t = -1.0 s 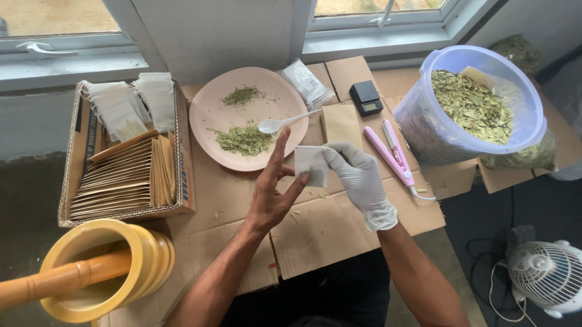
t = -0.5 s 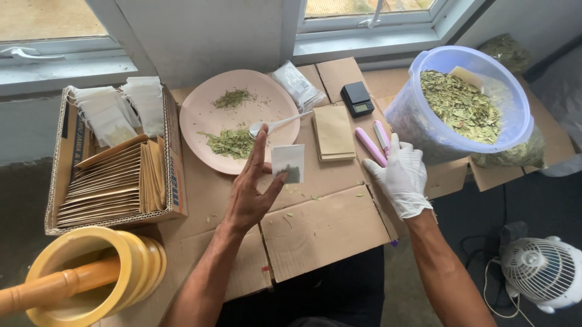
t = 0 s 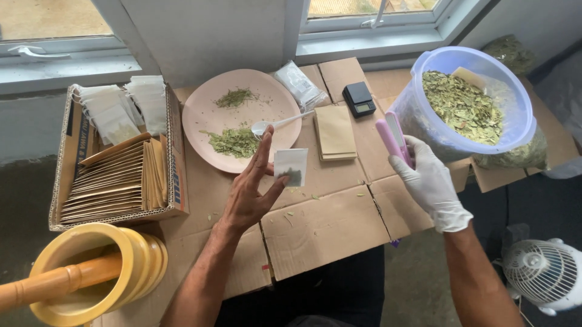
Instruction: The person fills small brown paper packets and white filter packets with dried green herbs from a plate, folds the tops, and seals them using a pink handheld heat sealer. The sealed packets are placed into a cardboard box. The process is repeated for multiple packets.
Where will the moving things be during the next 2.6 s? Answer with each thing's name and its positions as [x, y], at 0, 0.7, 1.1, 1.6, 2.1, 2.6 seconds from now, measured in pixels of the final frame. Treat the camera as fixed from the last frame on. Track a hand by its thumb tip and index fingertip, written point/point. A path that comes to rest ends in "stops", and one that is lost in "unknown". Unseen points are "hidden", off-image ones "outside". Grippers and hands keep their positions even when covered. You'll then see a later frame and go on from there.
white filter packet with herbs: [290, 167] [309, 186] [310, 189] [311, 189] [309, 189] [295, 185]
pink handheld heat sealer: [400, 150] [346, 177] [336, 179] [335, 180] [332, 181] [317, 178]
left hand: [287, 179]/[270, 133] [305, 196]/[299, 152] [306, 197]/[304, 155] [307, 197]/[307, 154] [305, 197]/[302, 154] [303, 190]/[290, 145]
right hand: [391, 154]/[403, 134] [341, 194]/[341, 163] [327, 194]/[328, 168] [326, 190]/[326, 172] [326, 191]/[325, 171] [314, 183]/[311, 174]

